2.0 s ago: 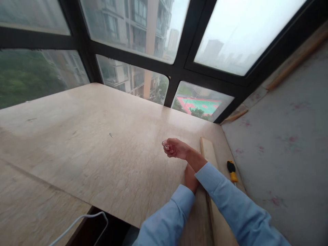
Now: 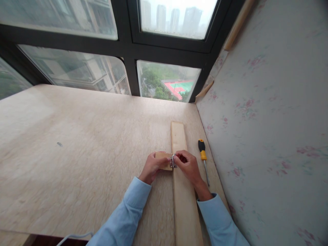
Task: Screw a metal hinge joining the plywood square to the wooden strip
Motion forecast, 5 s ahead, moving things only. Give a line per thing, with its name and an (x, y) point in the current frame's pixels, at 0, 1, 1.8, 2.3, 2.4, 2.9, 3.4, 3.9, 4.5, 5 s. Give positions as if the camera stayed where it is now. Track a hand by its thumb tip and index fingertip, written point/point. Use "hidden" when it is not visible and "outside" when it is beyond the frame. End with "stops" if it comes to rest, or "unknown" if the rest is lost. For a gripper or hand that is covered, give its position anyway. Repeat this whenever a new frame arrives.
yellow and black screwdriver: (203, 155) (203, 155) (203, 155) (203, 155) (203, 155) (203, 153) (200, 146) (209, 149) (196, 135) (194, 139)
right hand: (175, 156)/(175, 158) (174, 158)/(172, 159) (173, 158)/(170, 157) (173, 158)/(171, 157) (174, 157)/(172, 155) (198, 152)/(202, 150) (202, 146)/(197, 146) (208, 152)/(207, 141) (193, 139)/(193, 131) (191, 146)/(192, 138)

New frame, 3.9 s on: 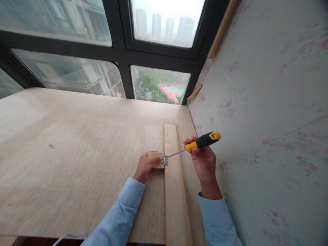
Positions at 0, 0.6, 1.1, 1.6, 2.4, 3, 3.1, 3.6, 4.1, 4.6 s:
yellow and black screwdriver: (195, 145) (181, 132) (179, 136) (177, 137) (177, 139) (176, 138) (176, 138) (174, 141) stops
right hand: (194, 148)/(193, 138) (179, 136)/(179, 129) (177, 143)/(179, 136) (175, 143)/(177, 136) (171, 144)/(174, 129) (169, 142)/(178, 125) (172, 144)/(178, 122) (166, 145)/(175, 126) stops

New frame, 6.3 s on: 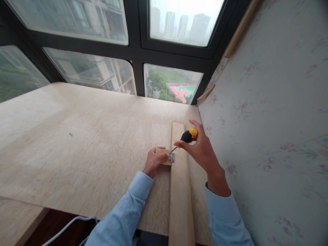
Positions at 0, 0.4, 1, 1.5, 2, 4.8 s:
yellow and black screwdriver: (184, 139) (185, 139) (182, 138) (181, 137) (196, 138) (193, 150)
small metal screw: (71, 135) (71, 135) (71, 135) (71, 135) (71, 135) (51, 145)
right hand: (175, 142)/(188, 120) (178, 141)/(188, 122) (171, 140)/(185, 121) (173, 139)/(182, 124) (188, 133)/(196, 126) (73, 144)/(74, 144)

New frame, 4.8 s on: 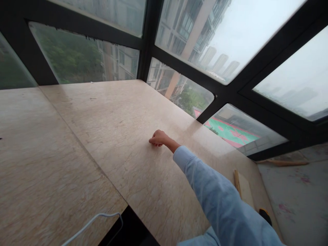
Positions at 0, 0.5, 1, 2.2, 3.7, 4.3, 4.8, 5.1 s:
yellow and black screwdriver: (265, 217) (265, 217) (265, 217) (265, 217) (265, 217) (265, 217) (265, 217) (265, 227)
small metal screw: (150, 141) (185, 160) (261, 204) (254, 226) (248, 224) (244, 223) stops
right hand: (151, 143)/(153, 144) (182, 161)/(184, 163) (256, 205)/(251, 202) (255, 229)/(250, 225) (258, 233)/(252, 223) (256, 230)/(250, 227) (277, 233)/(268, 226) (266, 229)/(264, 228)

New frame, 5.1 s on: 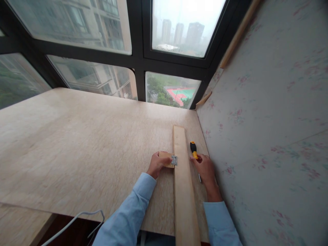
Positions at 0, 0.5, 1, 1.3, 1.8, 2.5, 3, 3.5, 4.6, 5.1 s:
yellow and black screwdriver: (195, 154) (200, 147) (207, 148) (201, 144) (192, 142) stops
right hand: (192, 156)/(195, 155) (202, 151)/(198, 148) (201, 152)/(202, 141) (192, 152)/(191, 142) (187, 151)/(184, 143) (187, 152)/(183, 145) (189, 152)/(185, 144) (186, 154)/(183, 147) (185, 150)/(185, 132) (184, 153)/(186, 131)

